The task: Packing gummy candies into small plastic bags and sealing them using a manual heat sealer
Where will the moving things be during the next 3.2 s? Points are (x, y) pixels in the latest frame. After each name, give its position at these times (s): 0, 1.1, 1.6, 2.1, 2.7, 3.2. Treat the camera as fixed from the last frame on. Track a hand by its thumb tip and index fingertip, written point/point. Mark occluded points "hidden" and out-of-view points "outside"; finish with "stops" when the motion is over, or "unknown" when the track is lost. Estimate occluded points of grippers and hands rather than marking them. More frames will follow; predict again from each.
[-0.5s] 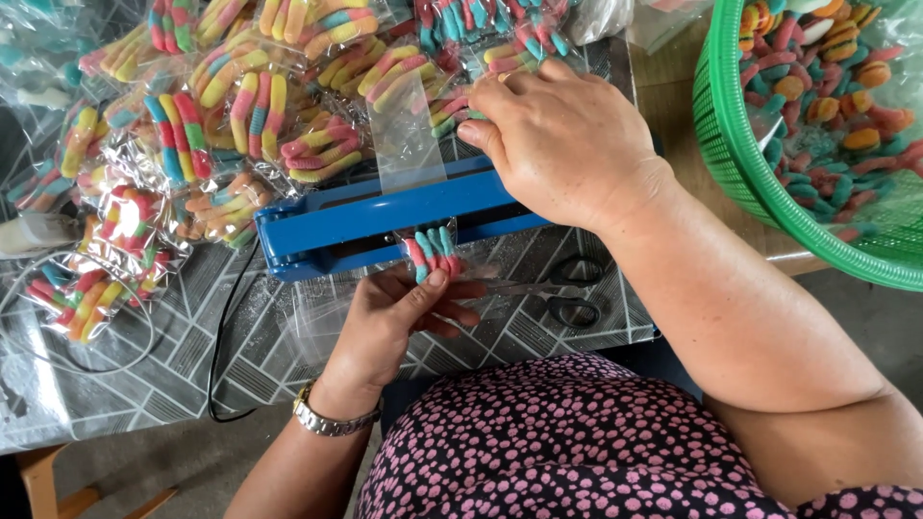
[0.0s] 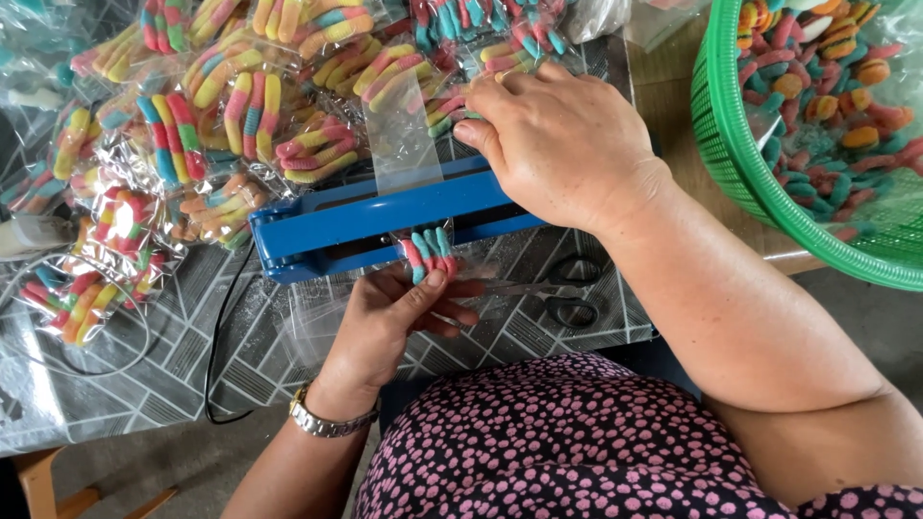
blue heat sealer with black handle: (451, 200) (451, 201) (455, 199) (462, 191) stops
left hand: (446, 273)/(474, 271) (444, 274)/(470, 270) (442, 276)/(468, 275) (441, 274)/(465, 274) (435, 278)/(466, 272) (430, 275)/(453, 290)
right hand: (468, 136)/(469, 93) (468, 133)/(471, 95) (467, 133)/(474, 99) (469, 112)/(495, 101) (500, 259)/(465, 224) (451, 262)/(409, 215)

